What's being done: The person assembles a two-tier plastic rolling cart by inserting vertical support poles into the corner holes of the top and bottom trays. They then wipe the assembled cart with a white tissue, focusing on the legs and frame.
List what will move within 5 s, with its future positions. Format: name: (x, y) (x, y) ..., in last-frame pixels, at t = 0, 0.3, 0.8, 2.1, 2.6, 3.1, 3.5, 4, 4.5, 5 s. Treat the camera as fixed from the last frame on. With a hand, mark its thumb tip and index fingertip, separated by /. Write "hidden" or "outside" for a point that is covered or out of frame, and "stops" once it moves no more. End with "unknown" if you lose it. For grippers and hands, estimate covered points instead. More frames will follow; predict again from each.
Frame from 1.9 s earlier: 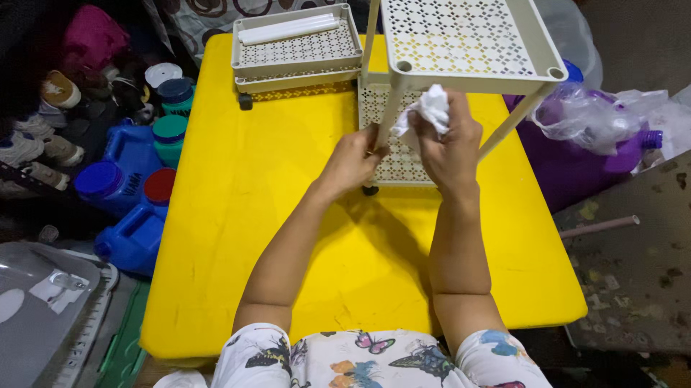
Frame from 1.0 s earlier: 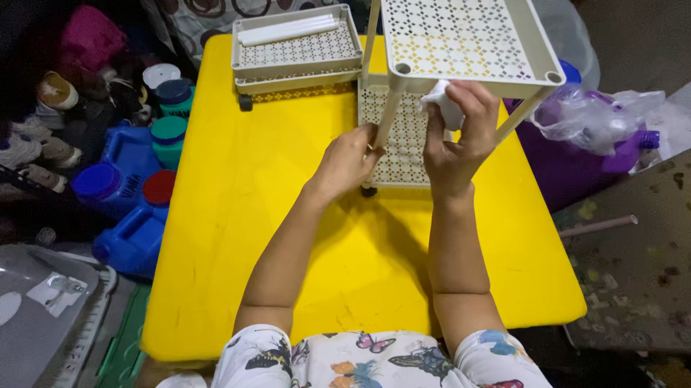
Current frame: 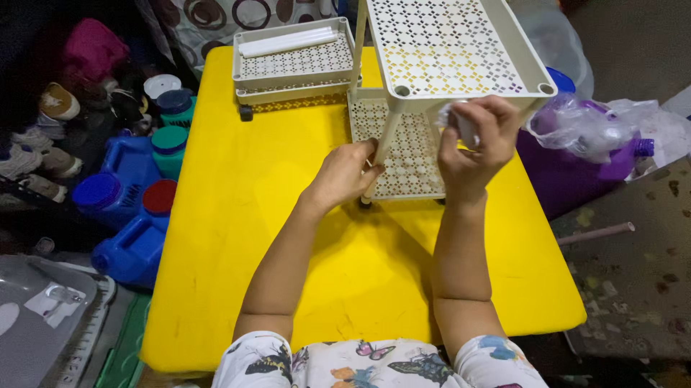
crumpled white tissue: (459, 121) (483, 120) (418, 121) (460, 127) (420, 122) (509, 118) (442, 122) (444, 123) (508, 120) (417, 118)
right hand: (455, 120)/(460, 105) (484, 123)/(489, 107) (419, 128)/(419, 116) (461, 136)/(466, 126) (433, 133)/(430, 111) (521, 130)/(523, 107) (447, 141)/(451, 124) (457, 133)/(456, 112) (523, 131)/(523, 109) (423, 143)/(421, 125)

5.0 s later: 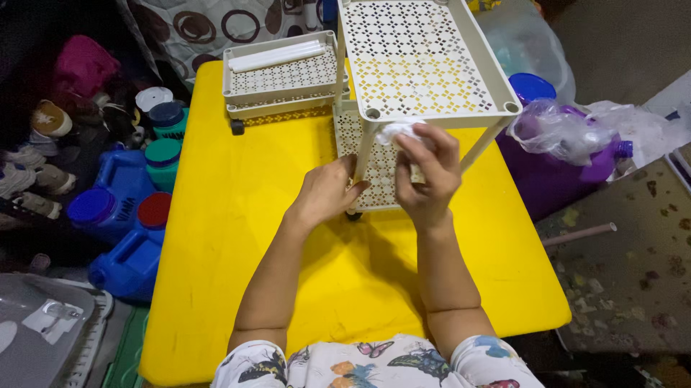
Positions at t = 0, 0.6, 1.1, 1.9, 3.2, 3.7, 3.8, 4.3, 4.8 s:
beige two-tier plastic rolling cart: (418, 98) (419, 95) (417, 97) (415, 105) (396, 88) (413, 89) (424, 92) (422, 90) (416, 86)
crumpled white tissue: (398, 133) (467, 127) (518, 131) (517, 143) (433, 132) (379, 138) (378, 140) (467, 123) (510, 115)
left hand: (366, 184)/(356, 171) (372, 176)/(357, 161) (365, 176)/(355, 159) (348, 173)/(342, 149) (377, 175)/(366, 139) (352, 173)/(351, 137) (348, 173)/(347, 138) (344, 174)/(339, 143) (341, 171)/(337, 141)
right hand: (406, 156)/(402, 140) (477, 139)/(472, 120) (529, 149)/(529, 136) (524, 143)/(531, 124) (442, 137)/(445, 128) (396, 155)/(385, 135) (398, 153)/(387, 135) (478, 131)/(478, 113) (511, 127)/(519, 106)

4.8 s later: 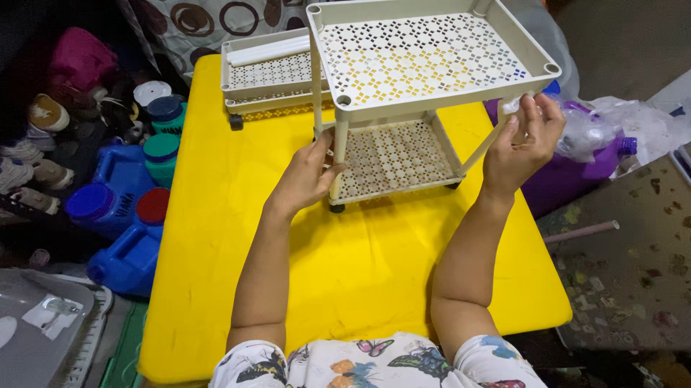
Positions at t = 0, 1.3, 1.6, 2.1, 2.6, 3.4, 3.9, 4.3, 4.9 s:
beige two-tier plastic rolling cart: (418, 80) (417, 75) (416, 75) (415, 76) (417, 76) (414, 74) (412, 72) stops
crumpled white tissue: (514, 109) (478, 104) (516, 100) (504, 104) (371, 112) (499, 99) (525, 101) (493, 104) (327, 126)
left hand: (341, 166)/(338, 135) (335, 159)/(331, 124) (336, 158)/(332, 129) (335, 157)/(331, 126) (333, 159)/(332, 123) (337, 158)/(331, 123) (328, 150)/(320, 110) (322, 145)/(312, 109) (308, 128)/(309, 105)
right hand: (515, 121)/(523, 99) (484, 118)/(485, 95) (517, 120)/(529, 92) (509, 124)/(520, 98) (391, 142)/(382, 120) (500, 116)/(508, 90) (522, 120)/(533, 95) (502, 121)/(509, 98) (351, 137)/(338, 121)

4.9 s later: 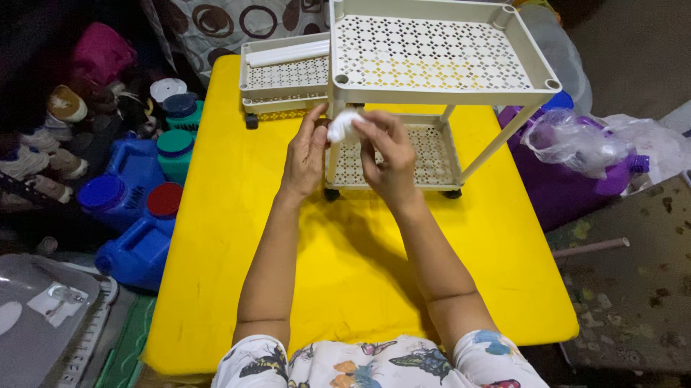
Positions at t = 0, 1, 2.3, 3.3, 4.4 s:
crumpled white tissue: (343, 126) hidden (327, 129) (370, 168) (491, 136)
left hand: (324, 128)/(326, 106) (330, 140)/(326, 119) (329, 131)/(325, 112) (339, 148)/(337, 135) (334, 146)/(331, 135)
right hand: (367, 138)/(355, 121) (339, 178)/(332, 177) (340, 135)/(333, 126) (376, 165)/(371, 160) (502, 137)/(505, 125)

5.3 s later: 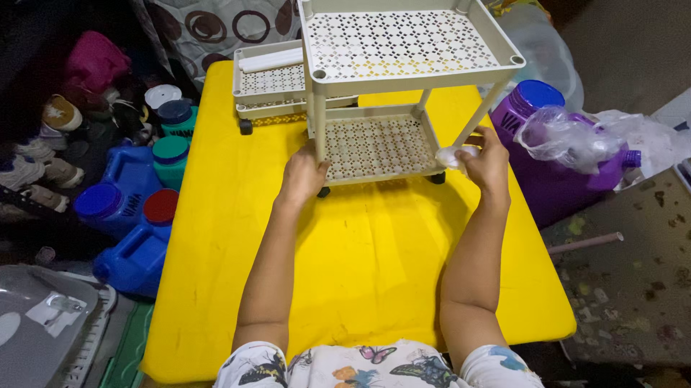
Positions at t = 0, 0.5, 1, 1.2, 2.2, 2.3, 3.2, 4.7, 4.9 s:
crumpled white tissue: (453, 157) (461, 161) (488, 97) (460, 129) (441, 165) (443, 155) (459, 132) (340, 144) (305, 128)
left hand: (327, 163)/(319, 146) (318, 172)/(312, 157) (320, 171)/(311, 159) (319, 171)/(311, 163) (318, 170)/(310, 162) (318, 170)/(310, 161) (317, 171)/(310, 164) (348, 163)/(342, 152) (314, 143)/(308, 125)
right hand: (459, 154)/(472, 130) (469, 155)/(473, 139) (484, 126)/(491, 101) (472, 136)/(470, 122) (450, 162)/(448, 153) (460, 153)/(453, 142) (470, 137)/(469, 130) (360, 170)/(360, 148) (362, 179)/(357, 161)

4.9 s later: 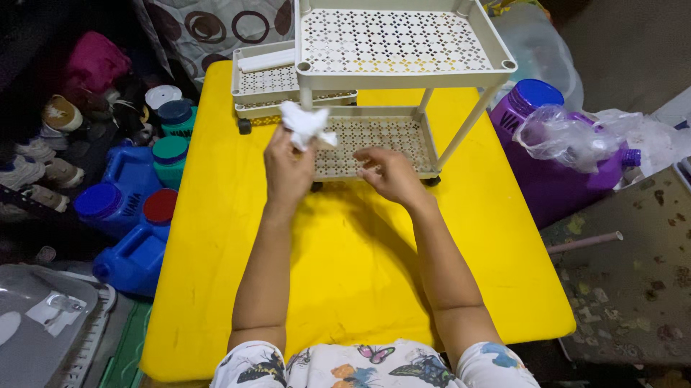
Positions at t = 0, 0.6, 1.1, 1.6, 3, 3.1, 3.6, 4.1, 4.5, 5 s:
crumpled white tissue: (307, 124) (296, 101) (294, 96) (302, 110) (299, 102) (304, 97) (305, 130) (313, 174) (312, 181) (301, 98)
left hand: (316, 140)/(309, 121) (298, 115)/(290, 104) (298, 109)/(296, 96) (310, 115)/(288, 101) (302, 110)/(289, 96) (300, 98)/(288, 86) (307, 128)/(298, 119) (309, 168)/(301, 162) (307, 170)/(301, 163) (300, 98)/(288, 86)
right hand: (363, 177)/(358, 158) (371, 183)/(366, 173) stops

